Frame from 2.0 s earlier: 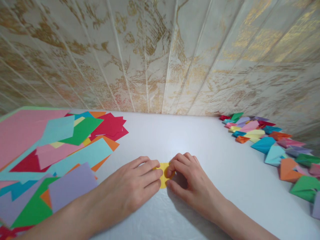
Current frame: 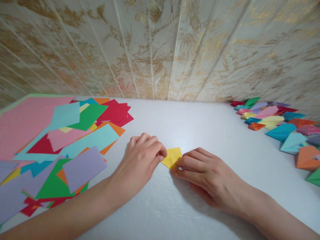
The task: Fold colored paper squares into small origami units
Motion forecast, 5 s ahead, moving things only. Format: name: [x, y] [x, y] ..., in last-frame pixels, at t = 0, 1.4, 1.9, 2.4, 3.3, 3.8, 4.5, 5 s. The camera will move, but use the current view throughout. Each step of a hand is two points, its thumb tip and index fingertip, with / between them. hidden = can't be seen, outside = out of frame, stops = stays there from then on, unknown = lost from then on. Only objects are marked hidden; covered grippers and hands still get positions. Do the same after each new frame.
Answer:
small yellow folded paper: [172, 158] [176, 166] [178, 162] [177, 158] [172, 160] [171, 160] [179, 151] [176, 149]
left hand: [161, 153]/[164, 159] [174, 180]/[173, 160] [175, 173]/[175, 158] [171, 163]/[172, 166] [165, 155]/[162, 159] [163, 156]/[172, 150] [167, 160]/[175, 152] [169, 151]/[168, 154]
right hand: [186, 174]/[174, 178] [181, 167]/[174, 161] [183, 164]/[178, 160] [181, 165]/[177, 161] [173, 156]/[177, 159] [181, 156]/[176, 152] [185, 152]/[183, 158] [181, 152]/[184, 157]

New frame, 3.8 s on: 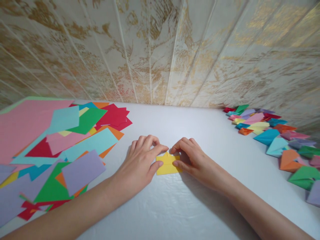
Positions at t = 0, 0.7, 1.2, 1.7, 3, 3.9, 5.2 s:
small yellow folded paper: [167, 163] [175, 155] [172, 153] [172, 153] [173, 153] [172, 154] [174, 143]
left hand: [160, 159]/[168, 153] [163, 164]/[171, 156] [166, 155]/[165, 157] [166, 150]/[163, 154] [164, 150]/[172, 150] [171, 156]/[171, 155] [173, 150]/[166, 146]
right hand: [177, 159]/[172, 156] [181, 155]/[179, 161] [177, 156]/[180, 160] [177, 151]/[182, 156] [185, 156]/[177, 163] [175, 155]/[171, 155] [174, 146]/[165, 147]

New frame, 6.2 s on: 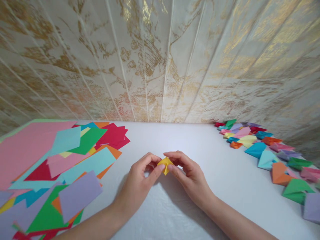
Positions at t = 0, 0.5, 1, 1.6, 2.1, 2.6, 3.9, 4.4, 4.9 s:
left hand: [165, 164]/[164, 167] [165, 168]/[162, 174] [161, 163]/[159, 171] [160, 163]/[159, 172] [160, 162]/[159, 171] [162, 164]/[161, 170] [164, 166]/[165, 156] [164, 167]/[164, 158] [161, 169]/[169, 159]
right hand: [168, 165]/[163, 157] [166, 167]/[165, 170] [173, 165]/[166, 166] [178, 173]/[163, 172] [172, 173]/[161, 173] [170, 166]/[164, 171] [176, 163]/[173, 169] [176, 165]/[167, 164] [165, 169]/[163, 169]

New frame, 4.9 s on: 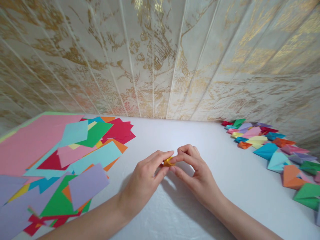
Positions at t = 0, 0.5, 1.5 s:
left hand: [167, 165]/[176, 155] [170, 166]/[173, 151] [171, 161]/[174, 171]
right hand: [172, 165]/[169, 165] [175, 161]/[172, 164] [176, 157]/[176, 160]

